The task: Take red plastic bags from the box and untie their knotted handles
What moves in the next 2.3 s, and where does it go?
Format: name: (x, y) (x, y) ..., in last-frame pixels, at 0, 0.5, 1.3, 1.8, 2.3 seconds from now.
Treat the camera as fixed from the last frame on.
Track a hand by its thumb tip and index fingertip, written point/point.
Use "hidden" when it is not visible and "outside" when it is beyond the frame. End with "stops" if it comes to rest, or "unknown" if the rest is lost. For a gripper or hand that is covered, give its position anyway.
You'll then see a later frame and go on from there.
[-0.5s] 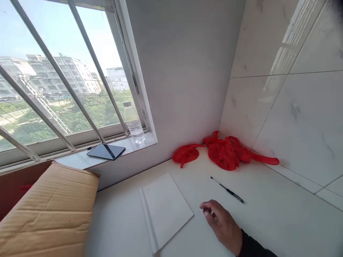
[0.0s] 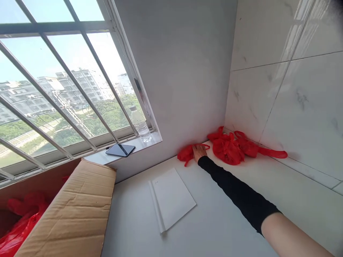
red plastic bag: (188, 153) (200, 220) outside outside outside
right hand: (190, 151)/(191, 148) (205, 203)/(202, 200) (229, 256)/outside (229, 254)/outside outside

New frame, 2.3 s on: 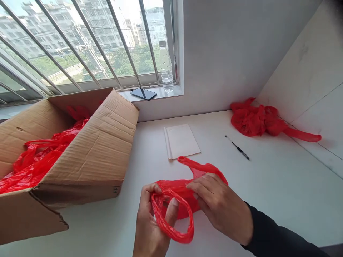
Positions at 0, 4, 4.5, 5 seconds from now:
red plastic bag: (183, 198) (181, 217) (176, 218) (170, 215)
left hand: (176, 196)/(164, 194) (166, 209)/(163, 193) (167, 212)/(167, 204) (135, 202)/(154, 188)

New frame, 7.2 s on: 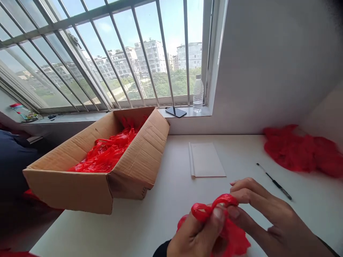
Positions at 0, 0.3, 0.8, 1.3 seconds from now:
red plastic bag: (225, 232) (212, 227) (218, 231) (224, 230)
left hand: (211, 206)/(220, 215) (214, 201)/(225, 212) (204, 209)/(217, 198) (205, 212)/(221, 196)
right hand: (233, 210)/(226, 202) (230, 221)/(238, 233) (215, 200)/(206, 196) (215, 196)/(208, 199)

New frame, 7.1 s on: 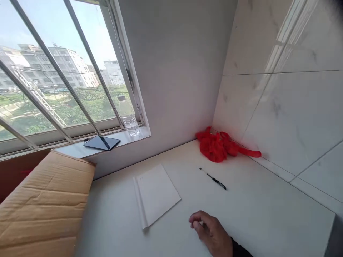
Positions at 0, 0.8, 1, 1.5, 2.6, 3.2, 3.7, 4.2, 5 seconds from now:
red plastic bag: (213, 148) (212, 152) (190, 188) outside outside outside outside outside outside
right hand: (195, 217)/(190, 221) (208, 153)/(207, 152) (208, 189)/(201, 186) outside outside outside (214, 250)/(214, 252) (217, 231)/(216, 233) outside

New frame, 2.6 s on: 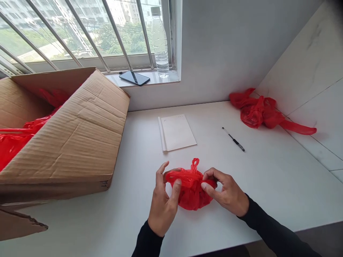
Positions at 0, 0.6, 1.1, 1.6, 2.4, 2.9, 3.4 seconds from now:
red plastic bag: (191, 188) (189, 185) (188, 183) (185, 176) (181, 183) (184, 194) (180, 198)
left hand: (178, 179)/(170, 164) (172, 188)/(173, 173) (157, 182)/(159, 179) (157, 181)/(155, 169) (155, 187)/(155, 176) (176, 205)/(171, 212) (146, 197)/(164, 204)
right hand: (205, 183)/(206, 184) (210, 175)/(213, 181) (215, 170)/(215, 172) (224, 160)/(221, 162) (199, 187)/(187, 186) (200, 186)/(193, 164) (192, 183)/(186, 184)

